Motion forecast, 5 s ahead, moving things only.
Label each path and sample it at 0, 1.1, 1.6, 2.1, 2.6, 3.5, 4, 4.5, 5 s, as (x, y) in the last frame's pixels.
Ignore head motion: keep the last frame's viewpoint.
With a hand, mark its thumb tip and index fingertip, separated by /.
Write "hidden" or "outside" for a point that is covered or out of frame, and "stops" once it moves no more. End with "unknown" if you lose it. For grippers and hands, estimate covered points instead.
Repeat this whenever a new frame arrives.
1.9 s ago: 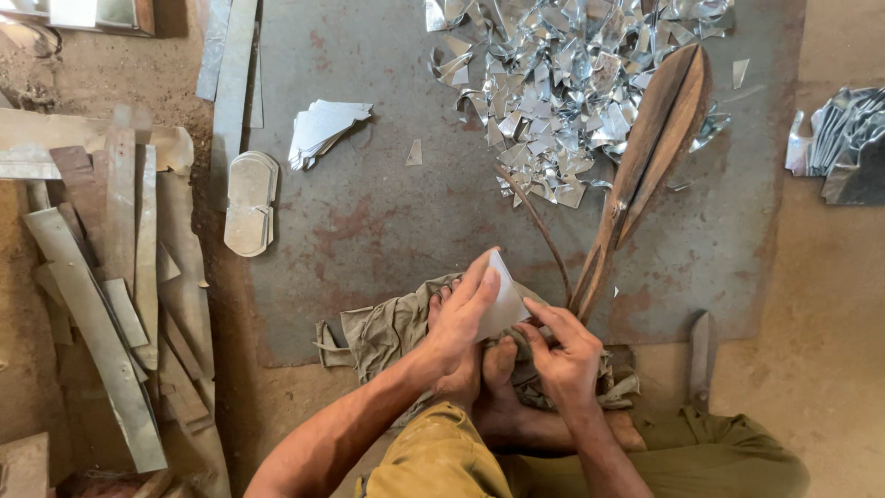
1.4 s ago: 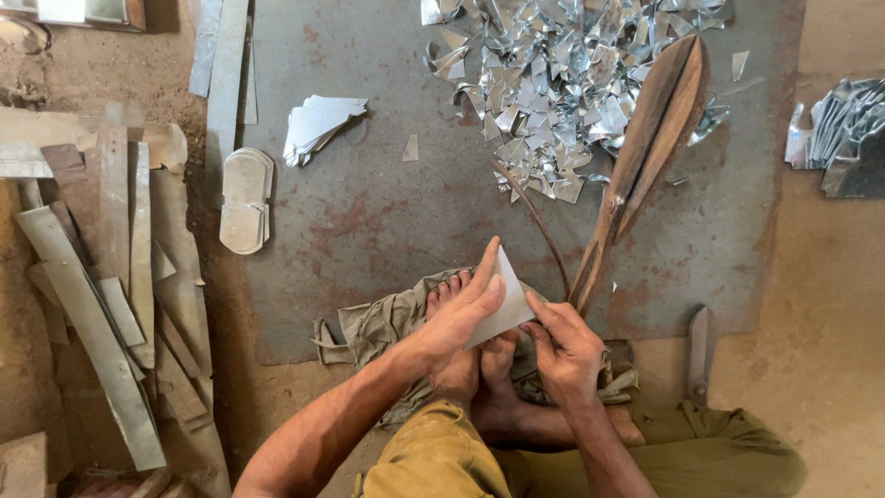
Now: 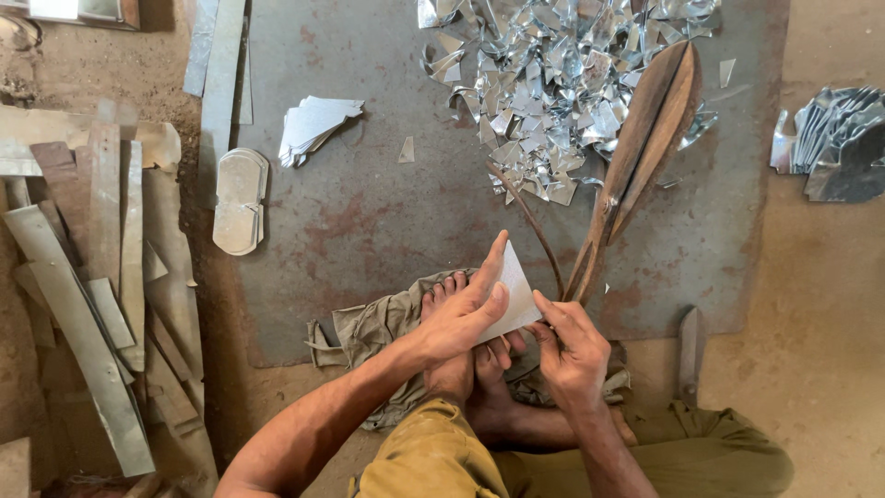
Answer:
large rusty metal shears: (610, 208) (604, 210) (603, 215) (597, 212) (591, 211) (602, 205) (602, 205) (591, 209) (595, 212)
triangular sheet metal piece: (512, 297) (579, 108) (615, 130) (616, 123) (619, 121) (542, 397) (601, 311) outside (660, 144)
left hand: (506, 295)/(501, 240) (568, 160)/(569, 26) (602, 183)/(622, 53) (601, 172)/(630, 46) (612, 174)/(638, 41) (528, 372)/(618, 391) (573, 305)/(578, 295) outside (598, 115)/(624, 110)
right hand: (535, 321)/(537, 292) (531, 402)/(548, 401) (532, 411)/(530, 413) (535, 366)/(564, 338) (545, 347)/(571, 326) (555, 390)/(553, 367) (595, 328)/(595, 313) (533, 365)/(561, 334) (527, 413)/(517, 407)

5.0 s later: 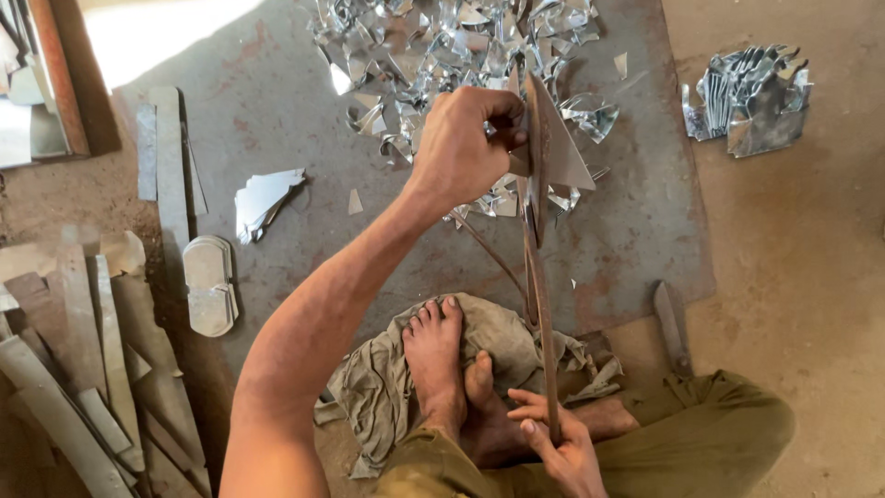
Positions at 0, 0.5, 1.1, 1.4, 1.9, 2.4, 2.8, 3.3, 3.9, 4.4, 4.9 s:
triangular sheet metal piece: (556, 147) (559, 155) (556, 156) (557, 167) (558, 169) (413, 224) (431, 316) (422, 313) (413, 291) (412, 249) (406, 241)
left hand: (496, 134)/(516, 125) (513, 138)/(525, 128) (512, 146)/(524, 128) (511, 150)/(522, 144) (512, 164)/(529, 155) (397, 238)/(390, 224) (414, 342)/(412, 330) (404, 337)/(407, 324) (399, 281)/(405, 269) (435, 263)/(383, 217) (427, 265)/(378, 218)
right hand: (525, 422)/(516, 419) (530, 395)/(532, 368) (529, 369)/(551, 338) (529, 400)/(528, 377) (524, 402)/(526, 396) (446, 329)/(446, 292) (427, 347)/(431, 346) (428, 333)/(433, 315) (426, 292)/(424, 281) (426, 258)/(432, 264) (424, 256)/(431, 261)

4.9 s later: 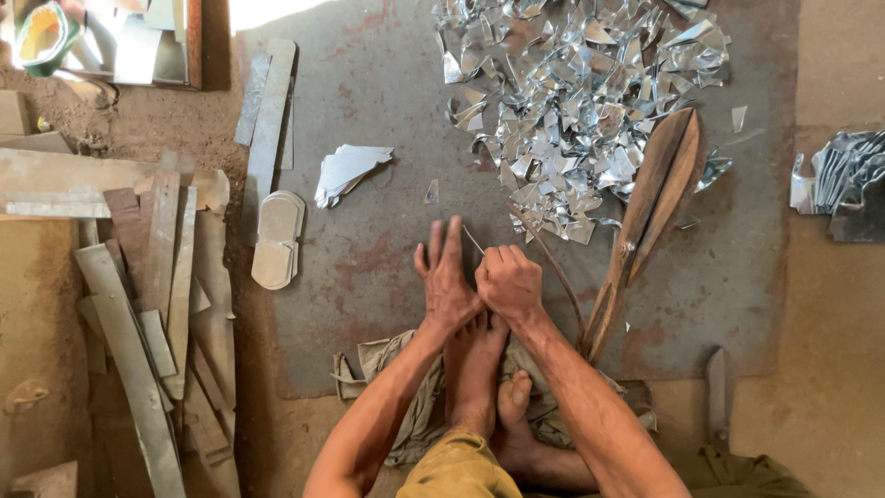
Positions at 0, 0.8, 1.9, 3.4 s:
large rusty metal shears: (628, 248) (628, 248) (614, 248) (604, 262)
triangular sheet metal piece: (474, 243) (516, 293) (597, 98) (617, 162)
left hand: (490, 272)/(455, 216) (509, 279)/(510, 277) (589, 80)/(583, 76) (614, 150)/(612, 141)
right hand: (486, 262)/(492, 269) (533, 317)/(535, 292) (543, 438)/(565, 415) (558, 410)/(545, 399)

